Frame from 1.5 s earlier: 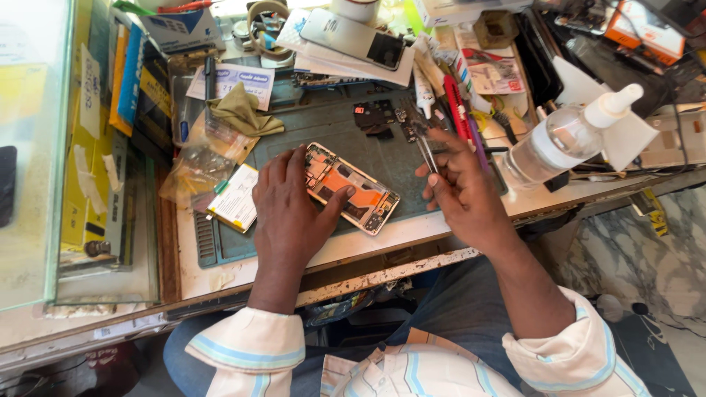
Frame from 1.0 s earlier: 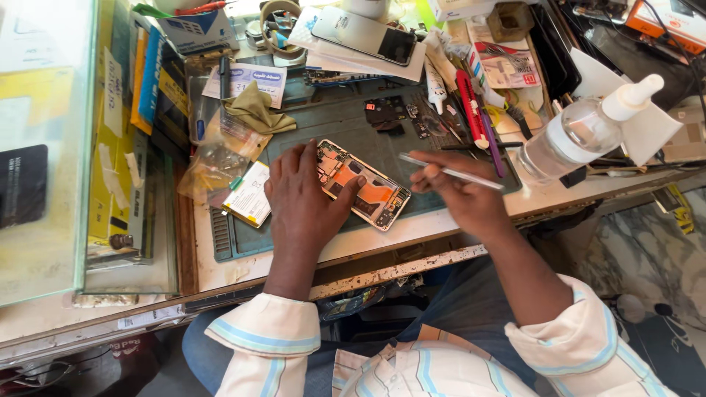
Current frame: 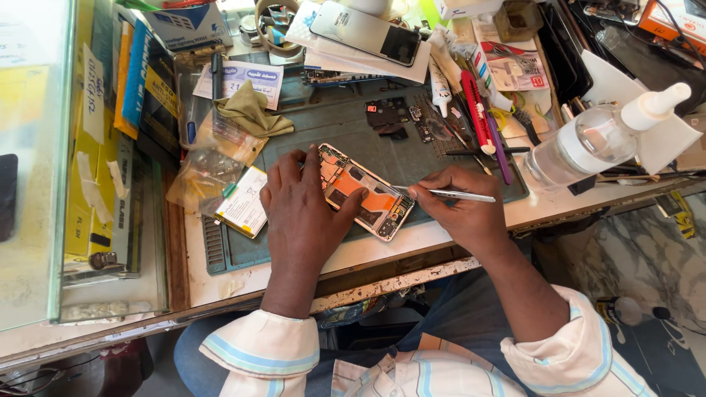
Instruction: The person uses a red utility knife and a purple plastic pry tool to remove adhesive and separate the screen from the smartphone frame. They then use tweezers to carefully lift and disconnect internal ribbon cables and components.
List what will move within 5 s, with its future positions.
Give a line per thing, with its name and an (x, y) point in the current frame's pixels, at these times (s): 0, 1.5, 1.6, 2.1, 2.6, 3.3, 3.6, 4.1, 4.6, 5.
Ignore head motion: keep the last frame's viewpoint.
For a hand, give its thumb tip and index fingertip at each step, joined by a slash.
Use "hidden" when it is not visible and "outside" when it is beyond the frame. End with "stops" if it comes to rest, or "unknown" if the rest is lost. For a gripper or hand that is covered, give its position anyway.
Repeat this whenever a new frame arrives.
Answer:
left hand: (360, 196)/(311, 150) (361, 195)/(313, 150) (360, 196)/(312, 149) (362, 196)/(314, 150) (362, 197)/(315, 150) (361, 195)/(314, 149) (361, 195)/(313, 148) (360, 195)/(312, 149) (361, 184)/(345, 141) (387, 185)/(384, 179)
right hand: (413, 192)/(421, 190) (412, 192)/(418, 186) (413, 192)/(419, 188) (410, 192)/(418, 191) (412, 192)/(417, 189) (408, 192)/(417, 190) (407, 194)/(415, 190) (408, 193)/(414, 189) (407, 196)/(412, 182) (411, 188)/(413, 173)

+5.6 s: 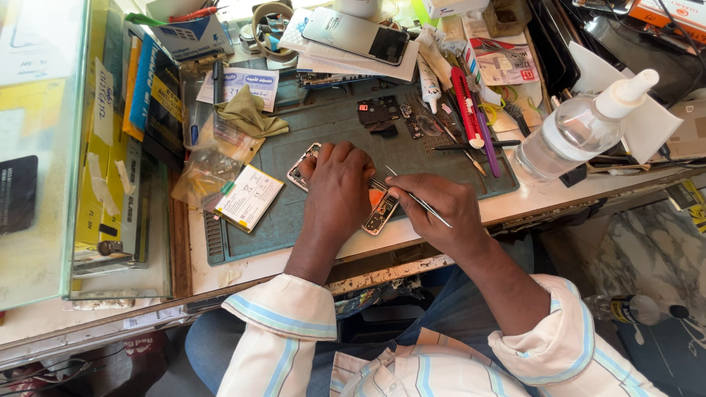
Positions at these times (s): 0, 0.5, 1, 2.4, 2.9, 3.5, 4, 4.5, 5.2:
metal tweezers: (419, 200) (419, 202) (422, 203) (420, 206) (430, 190) (422, 176) (418, 188) stops
left hand: (368, 171)/(367, 169) (362, 164)/(361, 162) (347, 157)/(348, 153) (356, 160)/(354, 159) (395, 318)/(372, 324) (396, 352)/(376, 338) (369, 226)/(296, 151) (376, 231)/(300, 157) (381, 235)/(303, 156)
right hand: (393, 194)/(391, 179) (393, 195)/(393, 182) (393, 194)/(394, 184) (393, 198)/(391, 187) (402, 186)/(400, 171) (396, 181)/(392, 157) (392, 189)/(397, 182) (387, 189)/(394, 184) (389, 190)/(399, 186)

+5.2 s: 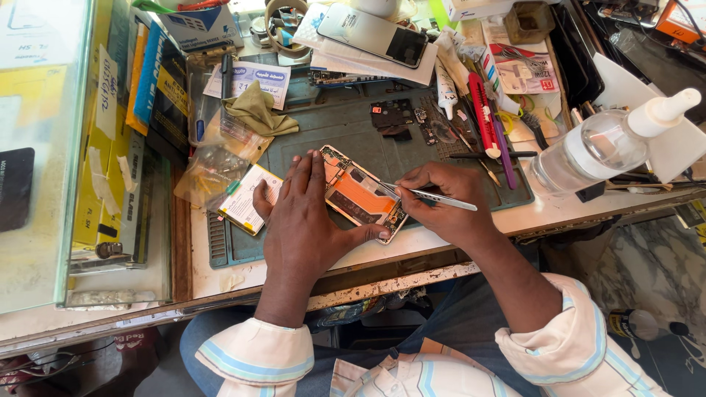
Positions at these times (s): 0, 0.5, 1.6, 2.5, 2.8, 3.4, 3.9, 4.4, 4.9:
metal tweezers: (430, 196) (425, 197) (421, 198) (432, 188) (432, 191) (432, 196) (420, 205) (442, 177) (433, 183)
left hand: (389, 238)/(312, 153) (388, 238)/(313, 153) (389, 237)/(311, 153) (381, 199)/(356, 164) (379, 178)/(376, 178) (374, 177)/(375, 176) (367, 164)/(369, 161) (410, 339)/(399, 323) (383, 222)/(318, 145)
right hand: (399, 193)/(410, 189) (398, 191)/(408, 189) (395, 192)/(407, 187) (400, 183)/(408, 174) (402, 183)/(409, 171) (398, 191)/(403, 176) (377, 230)/(397, 193) (414, 171)/(405, 148) (403, 188)/(402, 173)

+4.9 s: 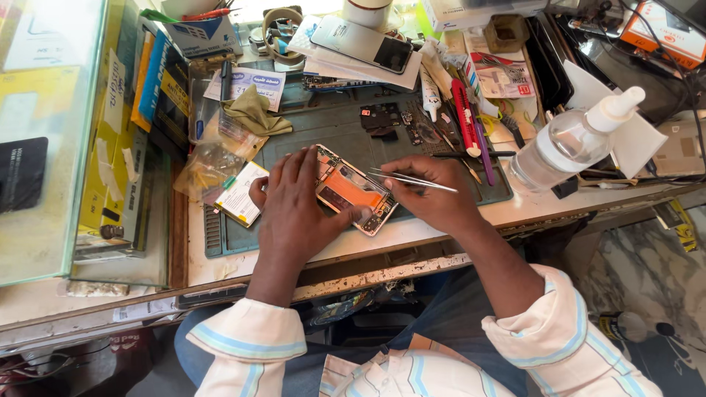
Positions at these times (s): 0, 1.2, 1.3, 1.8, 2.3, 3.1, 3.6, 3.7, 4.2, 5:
metal tweezers: (415, 180) (408, 199) (408, 200) (408, 193) (418, 192) (406, 198) (404, 195) (405, 190) (412, 189) (403, 197)
left hand: (369, 217)/(308, 145) (383, 240)/(316, 153) (382, 239)/(315, 153) (381, 239)/(316, 152) (380, 243)/(316, 153) (382, 242)/(317, 154) (379, 240)/(317, 155) (380, 240)/(316, 154) (364, 190)/(351, 164) (358, 170)/(357, 168)
right hand: (387, 184)/(386, 171) (383, 196)/(384, 186) (383, 196)/(382, 185) (383, 194)/(381, 181) (389, 193)/(389, 185) (380, 195)/(380, 184) (380, 194)/(379, 183) (380, 192)/(379, 179) (383, 187)/(386, 175) (374, 206)/(379, 195)

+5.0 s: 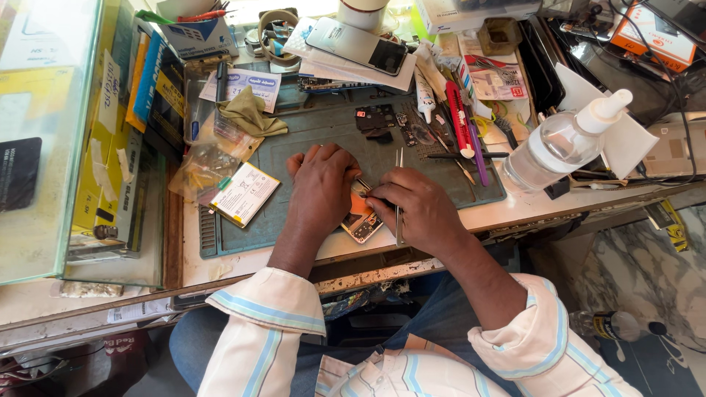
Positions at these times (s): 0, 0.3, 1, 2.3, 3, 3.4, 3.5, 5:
small strip of clear adhesive: hidden hidden hidden (328, 161) hidden hidden hidden (304, 139)
left hand: (355, 172)/(354, 170) (348, 169)/(349, 167) (340, 157)/(337, 158) (321, 133)/(323, 135) (344, 165)/(343, 167) (339, 162)/(338, 157) (338, 161)/(336, 156) (296, 128)/(300, 133)

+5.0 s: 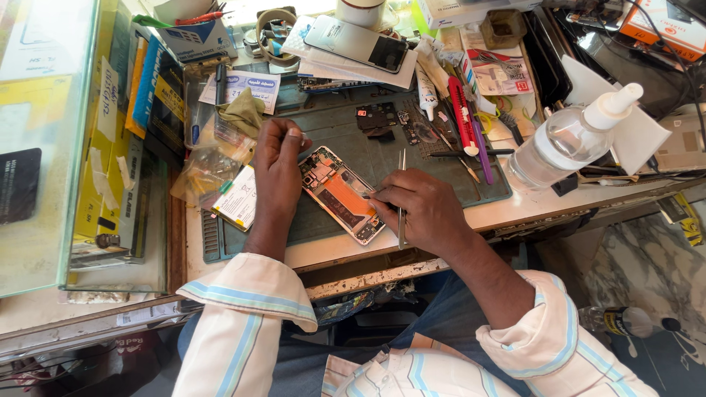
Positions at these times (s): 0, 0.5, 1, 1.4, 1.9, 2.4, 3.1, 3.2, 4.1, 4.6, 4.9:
metal tweezers: (402, 198) (409, 198) (412, 206) (423, 214) (412, 165) (386, 173) (383, 178) (381, 179) (384, 178) (378, 175) (384, 176)
small strip of clear adhesive: (302, 139) (307, 238) (363, 325) hidden hidden hidden hidden hidden hidden hidden hidden
left hand: (294, 128)/(299, 133) (313, 238)/(306, 239) (350, 332)/(367, 316) (337, 327)/(358, 307) (330, 200)/(300, 159) (335, 202)/(302, 163) stops
right hand: (373, 206)/(379, 201) (378, 194)/(377, 188) (380, 194)/(379, 190) (397, 192)/(379, 183) (389, 167)/(386, 149) (361, 173)/(367, 170) stops

